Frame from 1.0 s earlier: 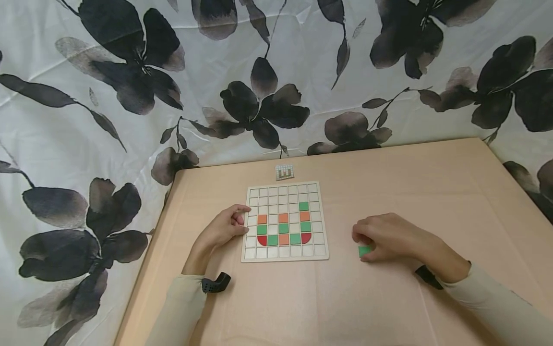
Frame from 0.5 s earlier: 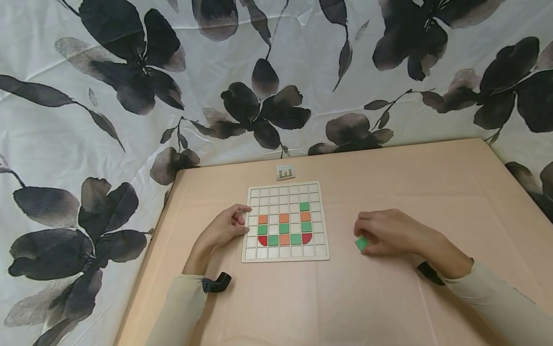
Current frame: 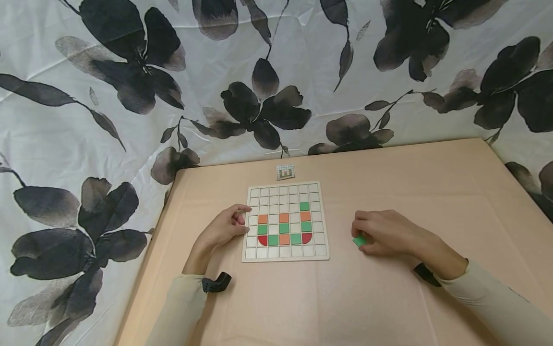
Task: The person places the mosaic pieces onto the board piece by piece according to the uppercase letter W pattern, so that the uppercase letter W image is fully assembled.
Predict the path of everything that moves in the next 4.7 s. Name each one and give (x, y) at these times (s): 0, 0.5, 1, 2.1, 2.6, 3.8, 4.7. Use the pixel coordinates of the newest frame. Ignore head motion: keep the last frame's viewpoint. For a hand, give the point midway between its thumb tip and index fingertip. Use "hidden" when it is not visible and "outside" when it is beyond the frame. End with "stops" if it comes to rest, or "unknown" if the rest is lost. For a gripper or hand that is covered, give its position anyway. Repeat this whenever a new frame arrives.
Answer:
green square mosaic tile: (360, 240) (360, 236) (362, 234) (362, 231) (361, 231) (348, 217) (323, 207)
right hand: (360, 245) (360, 239) (360, 236) (360, 235) (360, 234) (347, 221) (320, 210)

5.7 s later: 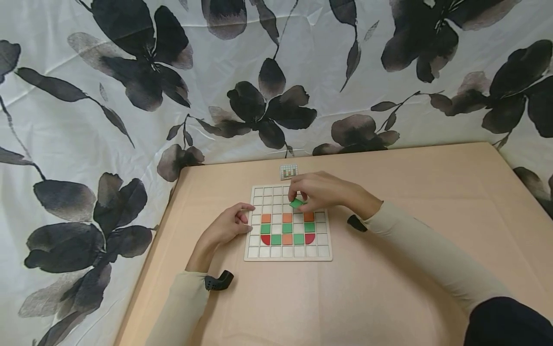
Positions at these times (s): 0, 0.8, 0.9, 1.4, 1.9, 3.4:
green square mosaic tile: (296, 204) (279, 204) (276, 205) (271, 208) stops
right hand: (293, 207) (275, 207) (273, 208) (268, 211) (265, 213) (283, 202)

